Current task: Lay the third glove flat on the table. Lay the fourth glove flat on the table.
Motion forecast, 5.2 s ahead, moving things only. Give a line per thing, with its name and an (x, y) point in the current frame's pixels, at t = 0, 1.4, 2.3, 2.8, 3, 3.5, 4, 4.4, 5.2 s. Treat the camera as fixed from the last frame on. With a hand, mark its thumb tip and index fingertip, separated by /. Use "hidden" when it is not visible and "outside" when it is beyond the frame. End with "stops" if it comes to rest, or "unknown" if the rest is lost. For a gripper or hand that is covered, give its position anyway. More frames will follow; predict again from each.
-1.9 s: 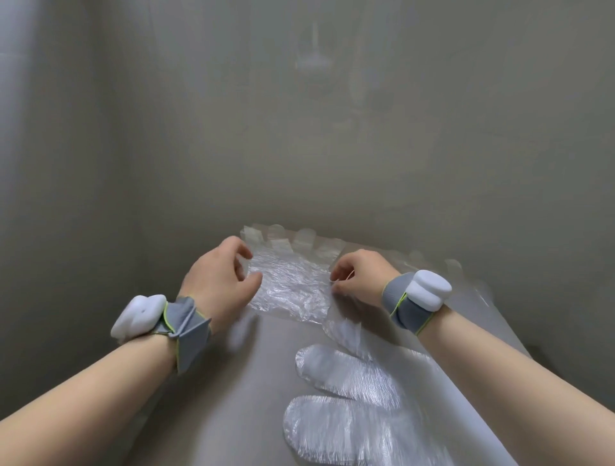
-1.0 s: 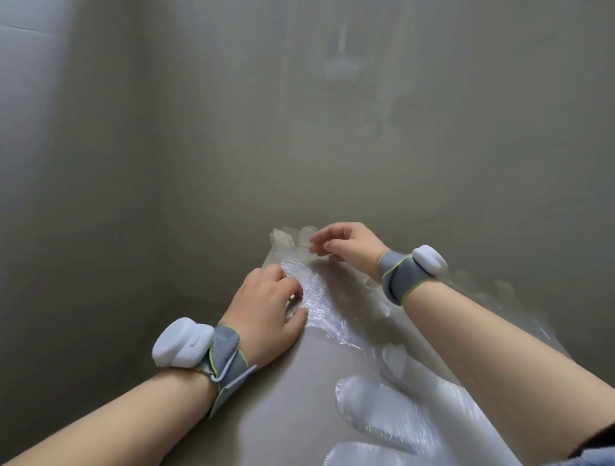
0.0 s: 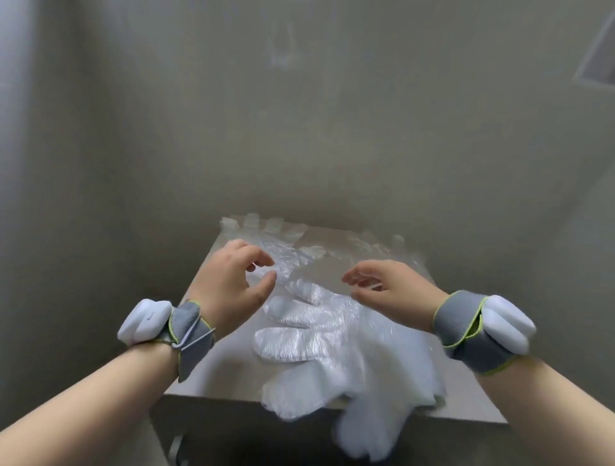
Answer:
clear disposable plastic glove: (351, 341) (360, 337) (403, 322) (453, 307) (458, 284) (425, 197) (390, 233) (385, 257) (389, 261)
left hand: (274, 268)/(272, 263) (387, 371)/(372, 358) (378, 367)/(360, 346) (389, 325)/(379, 307) (381, 303)/(373, 288) (367, 215)/(358, 215) (350, 238)/(348, 240) (377, 237)/(370, 258) (369, 254)/(369, 252)
right hand: (350, 287)/(337, 277) (426, 352)/(434, 341) (481, 314)/(475, 314) (510, 264)/(500, 257) (492, 232)/(486, 232) (455, 160)/(443, 149) (425, 248)/(433, 211) (412, 294)/(406, 256) (417, 264)/(422, 260)

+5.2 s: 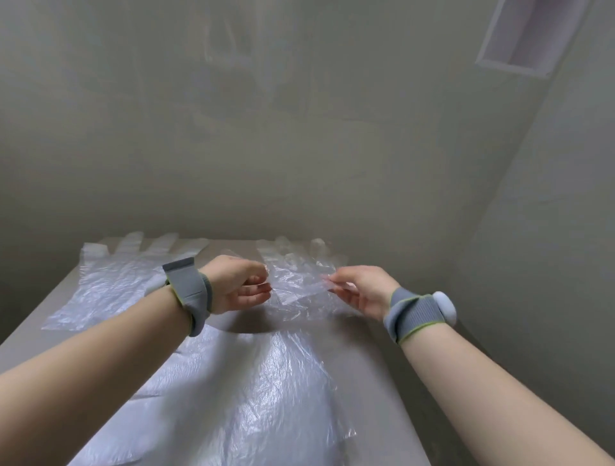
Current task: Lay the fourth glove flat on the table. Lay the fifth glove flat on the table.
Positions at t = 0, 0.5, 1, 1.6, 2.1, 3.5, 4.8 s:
clear disposable plastic glove: (298, 279) (291, 220) (298, 275) (296, 280) (299, 282) (293, 289) (293, 289)
left hand: (268, 275)/(268, 273) (267, 246)/(268, 242) (262, 279)/(250, 271) (275, 281)/(262, 268) (274, 296)/(261, 299) (270, 346)/(269, 332) (306, 454)/(290, 384)
right hand: (329, 279)/(331, 274) (333, 251)/(327, 233) (325, 288)/(325, 276) (326, 294)/(324, 283) (332, 297)/(334, 290) (334, 333)/(326, 323) (334, 353)/(321, 338)

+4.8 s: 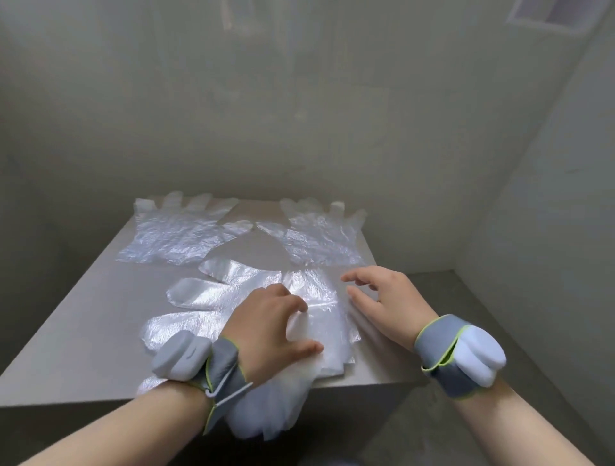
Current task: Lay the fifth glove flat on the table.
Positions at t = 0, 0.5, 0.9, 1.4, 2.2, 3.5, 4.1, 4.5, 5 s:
clear disposable plastic glove: (279, 312) (296, 328) (280, 333) (229, 320) (185, 263) (159, 202) (187, 216) (190, 233) (190, 235)
left hand: (326, 346)/(312, 307) (303, 318)/(295, 316) (273, 322)/(274, 319) (169, 274)/(214, 288) (112, 233)/(118, 236) (84, 125)/(84, 133) (137, 216)/(139, 220) (147, 229)/(150, 237) (145, 219)/(142, 236)
right hand: (349, 286)/(339, 275) (355, 294)/(343, 281) (322, 301)/(320, 259) (288, 271)/(287, 278) (224, 191)/(225, 200) (245, 182)/(243, 183) (223, 173)/(214, 174) (206, 185)/(198, 179) (214, 217)/(221, 204)

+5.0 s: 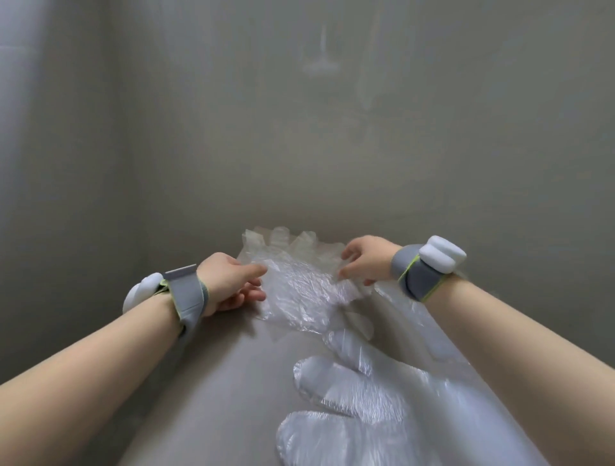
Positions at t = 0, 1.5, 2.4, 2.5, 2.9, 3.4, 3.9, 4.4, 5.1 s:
clear disposable plastic glove: (303, 286) (291, 281) (302, 287) (302, 285) (302, 260) (312, 242) (301, 183) (303, 252) (296, 274)
left hand: (269, 264)/(261, 283) (258, 270)/(258, 282) (261, 263)/(267, 262) (267, 257)/(271, 255) (288, 218)/(293, 220) (285, 195)/(290, 198) (297, 150)/(297, 141) (278, 269)/(275, 263) (271, 283)/(268, 280)
right hand: (336, 273)/(340, 255) (311, 291)/(320, 272) (356, 249)/(347, 255) (337, 260)/(337, 270) (340, 245)/(306, 282) (338, 244)/(319, 279) (339, 161)/(334, 166) (333, 281)/(333, 286) (321, 299)/(324, 317)

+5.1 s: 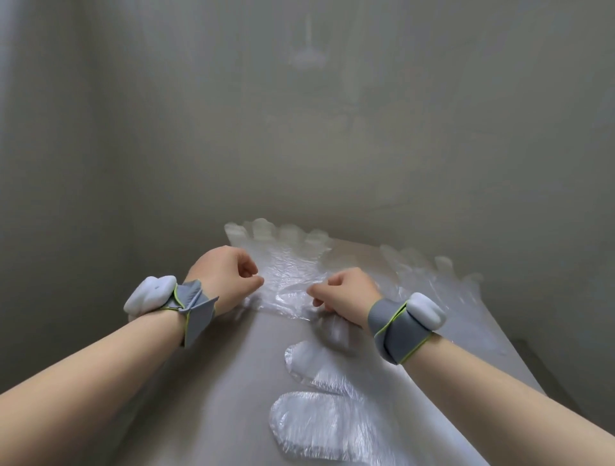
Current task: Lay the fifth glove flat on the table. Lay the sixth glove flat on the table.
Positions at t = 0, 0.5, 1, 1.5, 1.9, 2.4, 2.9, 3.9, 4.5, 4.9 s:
clear disposable plastic glove: (384, 408) (384, 408) (384, 408) (384, 408) (384, 408) (384, 408) (384, 408) (384, 408) (384, 408) (399, 398)
left hand: (261, 274)/(258, 272) (261, 277)/(257, 273) (257, 283)/(253, 271) (265, 288)/(264, 280) (299, 314)/(298, 308) (427, 418)/(424, 395) (345, 314)/(319, 292) (383, 362)/(361, 327) outside/(465, 454) outside
right hand: (310, 287)/(313, 304) (309, 294)/(319, 312) (315, 286)/(338, 296) (311, 302)/(310, 298) (386, 326)/(383, 327) (519, 425)/(520, 428) (424, 368)/(413, 360) (484, 396)/(475, 390) outside/(569, 464) outside

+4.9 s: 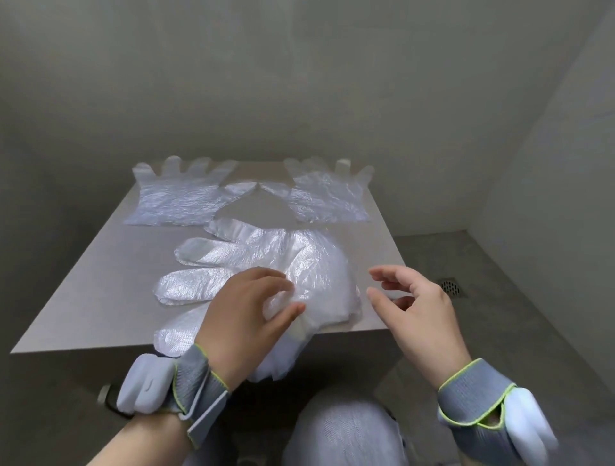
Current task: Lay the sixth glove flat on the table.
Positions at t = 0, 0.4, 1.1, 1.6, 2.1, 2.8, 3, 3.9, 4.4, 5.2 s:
clear disposable plastic glove: (283, 269) (294, 278) (294, 255) (331, 189) (334, 104) (330, 175) (320, 188) stops
left hand: (307, 303)/(298, 295) (290, 279)/(287, 286) (221, 221)/(256, 238) (209, 166)/(244, 188) (254, 110)/(256, 132) (247, 143)/(251, 161) (247, 148)/(251, 163) (250, 164)/(250, 186) (285, 196)/(292, 191) (285, 200)/(287, 203)
right hand: (370, 290)/(367, 272) (361, 293)/(352, 262) (334, 205)/(336, 226) (352, 107)/(349, 122) (365, 34)/(361, 47) (324, 168)/(329, 179) (323, 180)/(323, 189) (319, 200)/(313, 203) (320, 200)/(311, 202) (332, 206)/(338, 215)

